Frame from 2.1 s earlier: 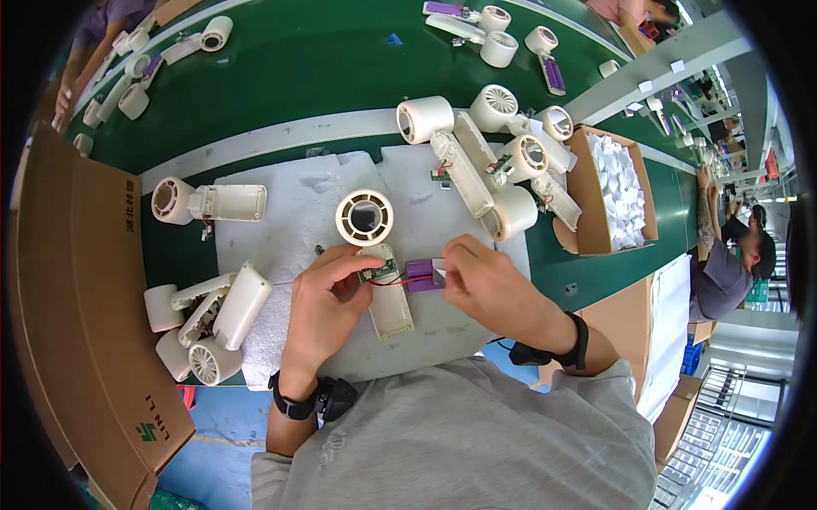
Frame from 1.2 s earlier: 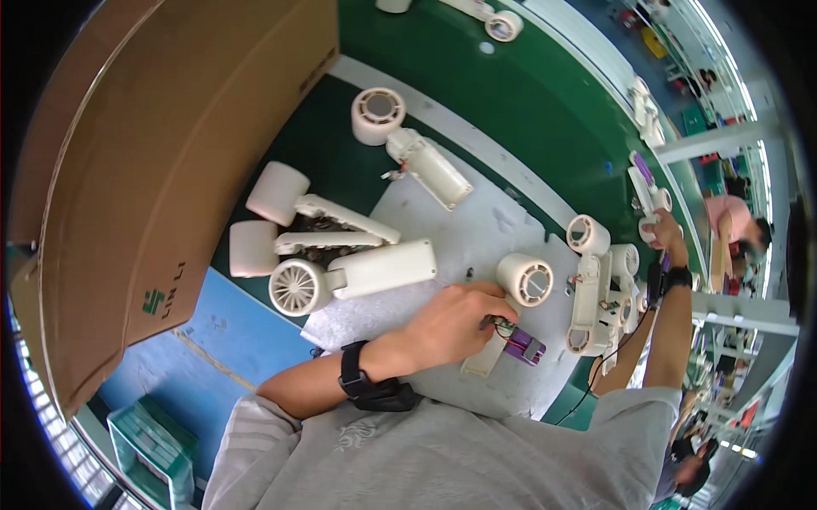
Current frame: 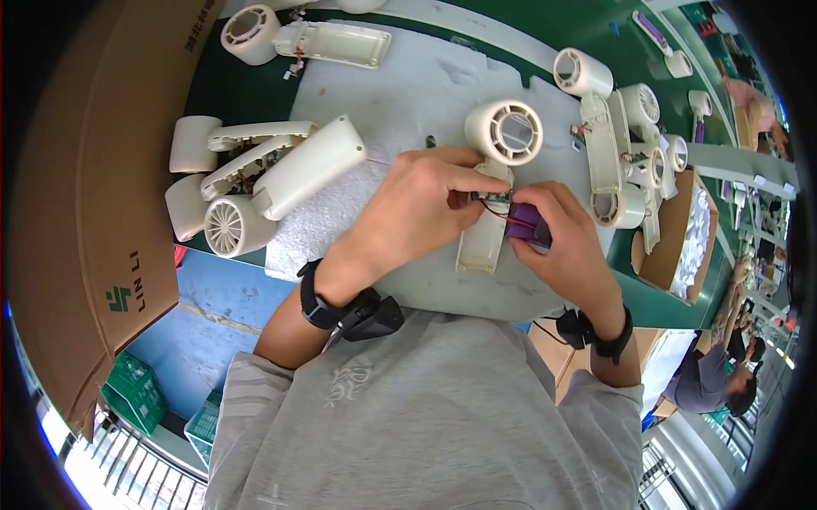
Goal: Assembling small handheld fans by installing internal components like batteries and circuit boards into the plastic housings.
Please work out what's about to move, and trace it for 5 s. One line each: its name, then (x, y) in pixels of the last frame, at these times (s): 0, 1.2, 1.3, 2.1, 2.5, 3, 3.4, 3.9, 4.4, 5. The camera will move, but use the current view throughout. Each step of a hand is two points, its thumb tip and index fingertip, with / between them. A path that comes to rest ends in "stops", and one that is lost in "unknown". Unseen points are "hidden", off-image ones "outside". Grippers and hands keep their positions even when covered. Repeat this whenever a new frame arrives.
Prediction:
white open fan housing with circuit board: (494, 178) (491, 181) (493, 182) (496, 180) (497, 181) (501, 187) (499, 187) (500, 183) (495, 179) (513, 116)
purple battery pack: (527, 224) (486, 276) (483, 269) (481, 249) (483, 247) (486, 247) (487, 245) (488, 245) (486, 238) (499, 163)
left hand: (471, 208)/(504, 184) (483, 213)/(500, 188) (482, 209)/(501, 187) (488, 208)/(503, 191) (480, 211)/(498, 190) (480, 230)/(501, 193) (471, 243)/(496, 189) (470, 242)/(497, 190) (472, 236)/(501, 186) (478, 223)/(499, 155)
right hand: (521, 244)/(520, 190) (489, 303)/(478, 249) (484, 294)/(478, 239) (479, 276)/(489, 242) (479, 278)/(494, 243) (483, 277)/(502, 208) (485, 273)/(498, 197) (490, 277)/(500, 206) (485, 272)/(495, 206) (493, 195)/(517, 139)

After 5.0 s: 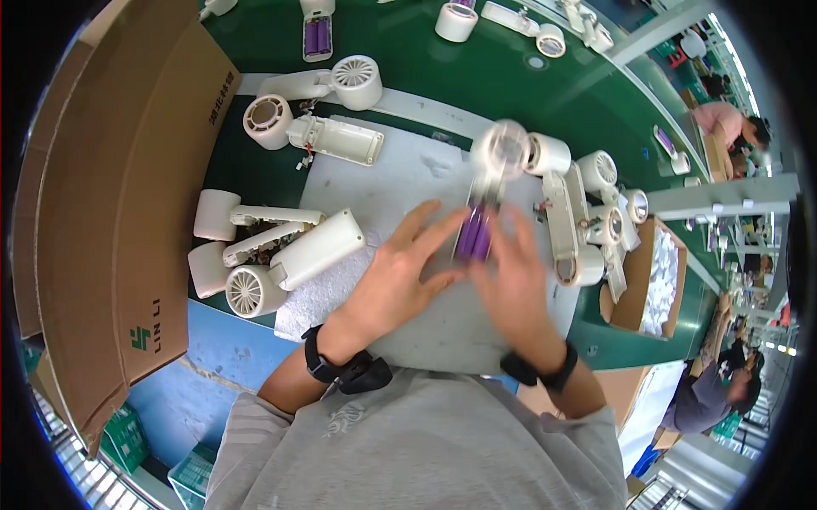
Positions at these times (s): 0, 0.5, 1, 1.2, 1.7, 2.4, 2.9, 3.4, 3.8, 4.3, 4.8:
white open fan housing with circuit board: (489, 189) (561, 80) stops
purple battery pack: (475, 235) (597, 112) stops
white open fan housing with circuit board: (526, 28) (526, 28) (550, 16) outside (507, 35) (456, 229) (465, 244) (455, 169) (469, 182) (523, 118) outside
white fan housing with round grille: hidden outside outside outside outside (505, 303) (528, 280) (575, 253) (525, 265) (594, 178) (550, 0)
left hand: (456, 288)/(471, 231) (457, 286)/(473, 248) (463, 289)/(474, 258) (464, 290)/(475, 259) (470, 293)/(479, 263) (441, 217)/(478, 218) (466, 210)/(500, 222) (488, 227)/(463, 166) (511, 247)/(484, 188) (536, 190)/(519, 114) (526, 234)/(526, 198)
right hand: (469, 263)/(488, 215) (587, 53)/(586, 36) (553, 26)/(550, 14) outside outside (479, 321)/(474, 315) (490, 291)/(477, 294) (525, 183)/(520, 183) (470, 174)/(493, 154) (512, 133)/(497, 122) outside/(549, 2)

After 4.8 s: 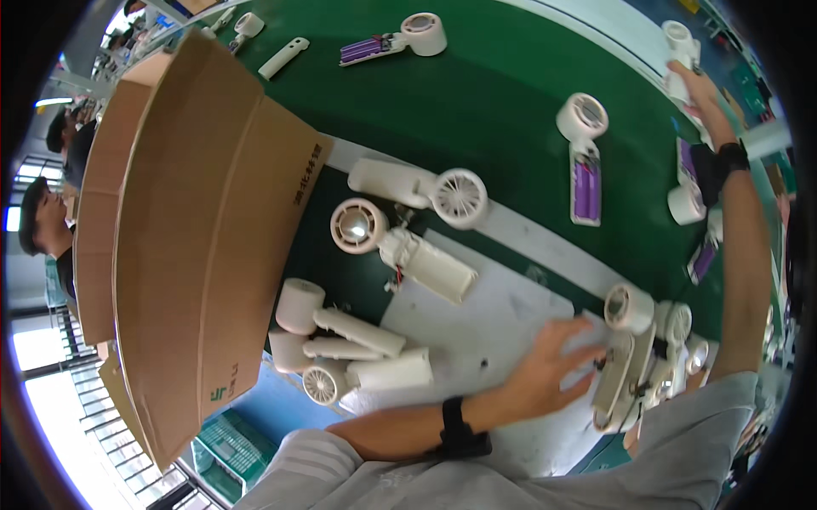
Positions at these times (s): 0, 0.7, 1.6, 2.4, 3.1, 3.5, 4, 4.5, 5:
white open fan housing with loose board: hidden hidden (621, 399) (510, 444) stops
bunch of purple battery packs: hidden hidden hidden (165, 321) (175, 302) (168, 295) (158, 311) (152, 334) (151, 316)
large cardboard box with flaps: (192, 236) (192, 236) (192, 236) (195, 261) (215, 250) (216, 246) (210, 273) (205, 297) (210, 292)
left hand: (587, 377)/(601, 350) (600, 369)/(606, 360) (218, 493)/(187, 485) (235, 338)/(147, 330) (215, 293)/(140, 300) (207, 292)/(126, 298) (168, 303)/(128, 295) (150, 307)/(118, 306) (146, 309)/(121, 288)
right hand: (672, 64)/(678, 75) (632, 29)/(635, 6) (677, 311)/(687, 275) (150, 264)/(142, 188) (148, 283)/(158, 204) (150, 262)/(156, 191) (131, 281)/(142, 244) (117, 312)/(136, 280) (110, 288)/(126, 261)

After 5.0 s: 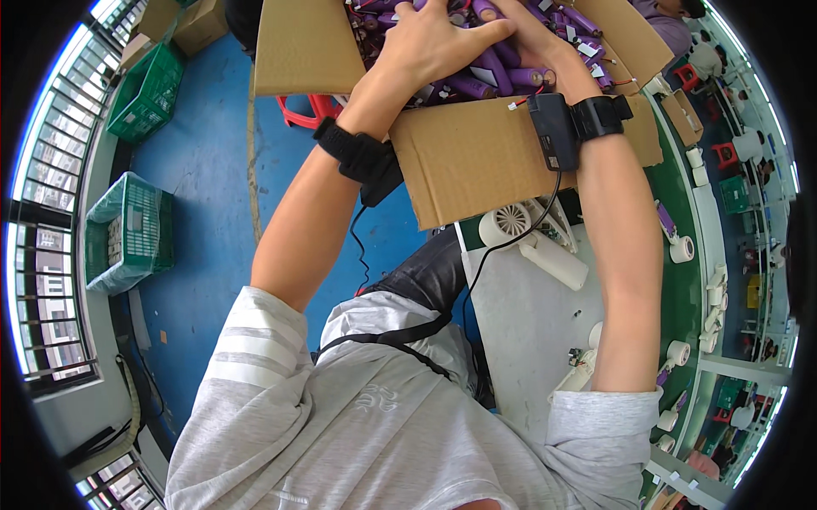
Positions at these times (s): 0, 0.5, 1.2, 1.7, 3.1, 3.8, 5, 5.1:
white fan with closed handle: (535, 245) (535, 245) (535, 245) (535, 245) (517, 257) (623, 164) hidden hidden
bunch of purple battery packs: (483, 23) outside (746, 213) (609, 196) (559, 223) stops
left hand: (517, 25)/outside (516, 1)/outside unknown

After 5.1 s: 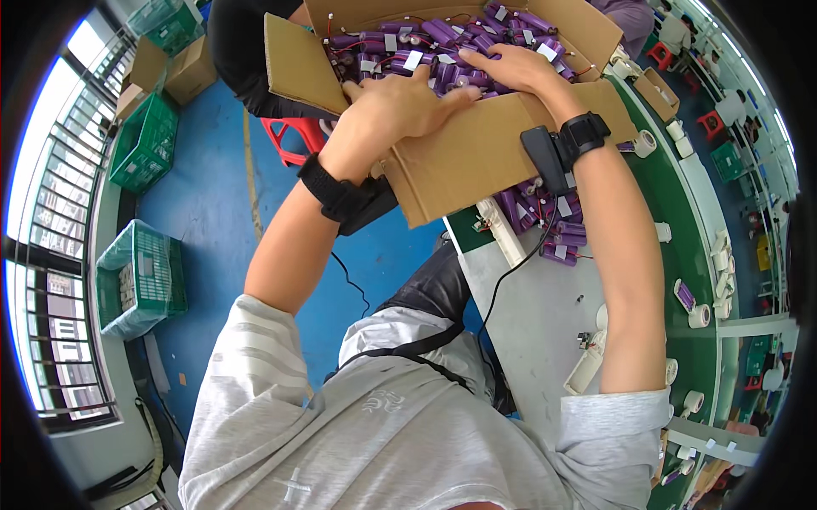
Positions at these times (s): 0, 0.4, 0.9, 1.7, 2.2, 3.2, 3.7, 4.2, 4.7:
bunch of purple battery packs: (453, 74) (450, 78) (446, 80) (453, 69) (464, 71) (476, 73) (473, 74) stops
large cardboard box with flaps: (453, 89) (447, 90) (449, 88) (458, 98) (466, 105) (475, 103) (473, 108) stops
left hand: (477, 101)/(413, 64) (452, 106)/(400, 81) (443, 111)/(399, 87) (464, 82)/(424, 39) (482, 77)/(424, 39) (489, 94)/(449, 46) (492, 78)/(458, 50) (487, 92)/(455, 41) (494, 87)/(460, 20)
right hand: (459, 60)/(491, 47) (451, 68)/(473, 43) (430, 58)/(464, 53) (442, 23)/(456, 40) (479, 27)/(464, 52) (470, 40)/(485, 56) (453, 39)/(456, 58) (454, 34)/(460, 47) (460, 18)/(471, 28)

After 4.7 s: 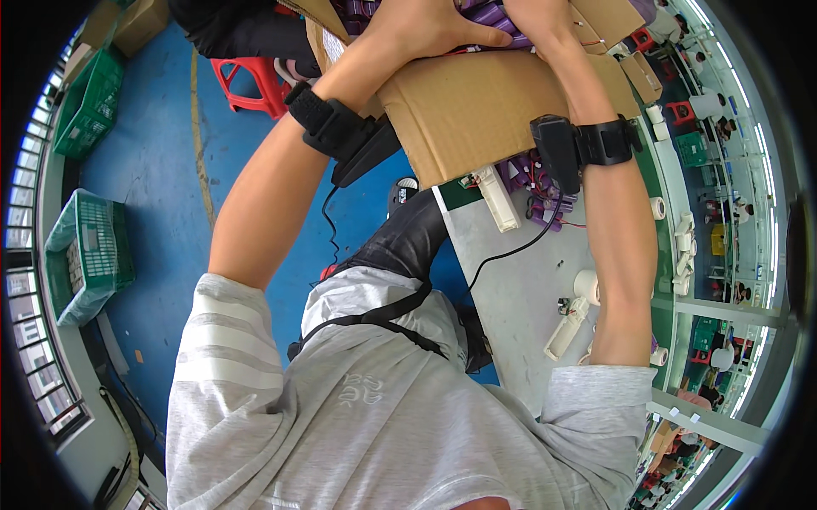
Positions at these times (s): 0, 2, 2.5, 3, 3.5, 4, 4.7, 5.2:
bunch of purple battery packs: (485, 15) hidden (713, 197) (583, 112) (563, 105) (551, 115) (540, 118) (561, 128)
purple battery pack with red lead: hidden hidden hidden hidden (582, 86) (570, 104) (597, 126) (688, 226)
large cardboard box with flaps: (470, 54) (466, 29) stops

